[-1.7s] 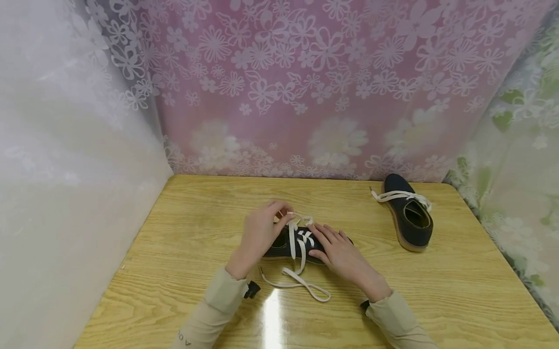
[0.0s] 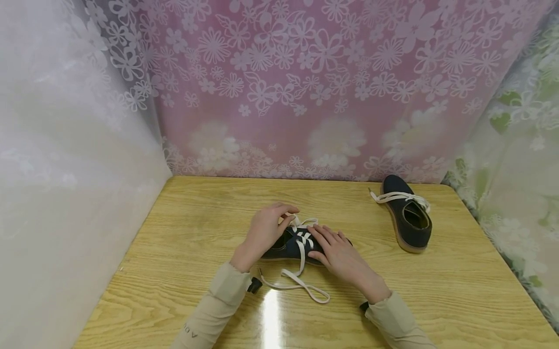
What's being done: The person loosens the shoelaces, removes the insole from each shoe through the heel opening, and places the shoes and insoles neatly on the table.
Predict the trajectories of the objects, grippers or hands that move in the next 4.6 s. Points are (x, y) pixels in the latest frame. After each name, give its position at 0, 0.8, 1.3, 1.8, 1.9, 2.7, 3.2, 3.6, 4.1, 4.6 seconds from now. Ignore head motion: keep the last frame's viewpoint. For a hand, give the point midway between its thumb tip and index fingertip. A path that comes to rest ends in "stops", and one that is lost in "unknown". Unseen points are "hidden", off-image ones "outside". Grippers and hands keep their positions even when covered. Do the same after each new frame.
black insole: hidden (276, 242) (276, 242) (278, 242) (278, 242) (281, 243) (276, 241) (272, 239) (271, 238) (263, 233)
left hand: (303, 214) (284, 226) (280, 233) (280, 235) (280, 236) (288, 232) (280, 224) (277, 224) (281, 240) (266, 232)

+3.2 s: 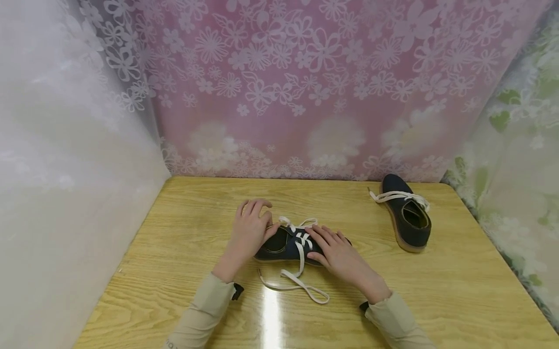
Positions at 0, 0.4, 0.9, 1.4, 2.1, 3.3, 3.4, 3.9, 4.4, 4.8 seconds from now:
black insole: (275, 241) (271, 239) (270, 239) (262, 233) (272, 240) (265, 238) (264, 237) (263, 238) (257, 235) (247, 234)
left hand: (278, 225) (276, 224) (280, 241) (265, 233) (280, 242) (277, 241) (278, 242) (276, 242) (270, 242) (259, 241)

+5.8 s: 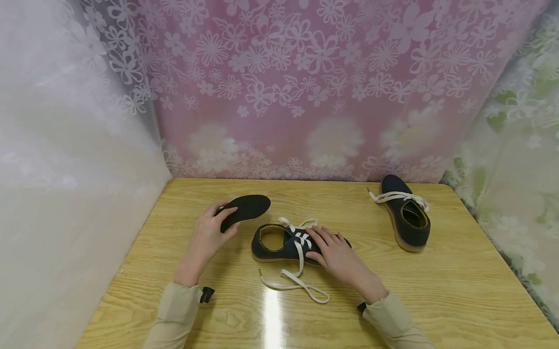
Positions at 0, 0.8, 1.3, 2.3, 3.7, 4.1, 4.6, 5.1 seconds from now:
black insole: (234, 213) (230, 234) (232, 240) (222, 224) (223, 218) stops
left hand: (245, 216) (241, 239) (244, 239) (236, 233) (268, 213) (292, 216) (296, 226) (295, 227)

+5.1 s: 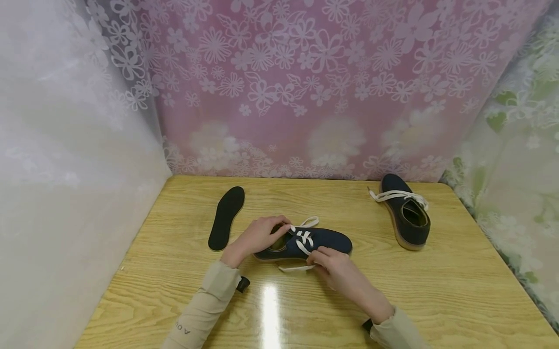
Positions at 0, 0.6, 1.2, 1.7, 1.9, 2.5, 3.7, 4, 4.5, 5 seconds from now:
navy shoe with white laces: (302, 245) (303, 248) (308, 250) (308, 250) (308, 251) (308, 251) (311, 249) (319, 244) (333, 235) (344, 226)
left hand: (298, 227) (296, 237) (298, 244) (292, 255) (292, 256) (293, 231) (313, 257) (322, 251) (338, 242) (350, 232)
right hand: (316, 265) (329, 249) (337, 238) (338, 234) (338, 233) (338, 233) (329, 240) (338, 234) (353, 227) (361, 216)

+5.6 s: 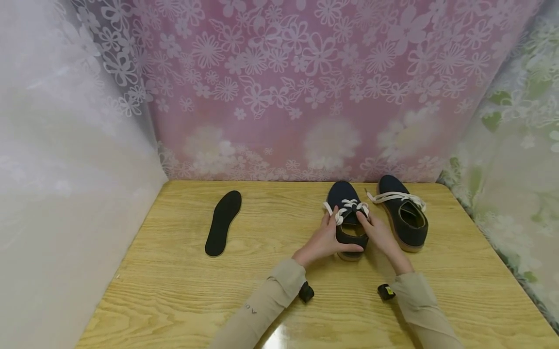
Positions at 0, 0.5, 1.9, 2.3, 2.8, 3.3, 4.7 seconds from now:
navy shoe with white laces: (348, 219) (352, 213) (352, 211) (354, 206) stops
navy shoe with white laces: (404, 213) (404, 213) (400, 212) (401, 212) (401, 209) (399, 216) (394, 232)
left hand: (354, 224) (359, 217) (346, 207) (356, 209) (382, 216) (400, 228) (389, 245)
right hand: (365, 209) (369, 201) (400, 205) (409, 221) (405, 223) (410, 212) (407, 224)

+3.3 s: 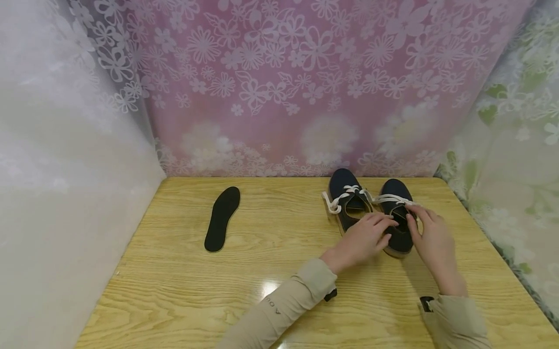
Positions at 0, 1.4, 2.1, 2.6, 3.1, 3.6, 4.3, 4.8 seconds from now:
navy shoe with white laces: (397, 216) (393, 233) (382, 247) (381, 247) (377, 252) (364, 259) (363, 259) (356, 261)
left hand: (399, 228) (387, 246) (367, 246) (380, 247) (371, 250) (351, 252) (354, 252) (344, 252)
right hand: (410, 212) (407, 224) (396, 239) (401, 222) (400, 230) (392, 242) (389, 247) (383, 252)

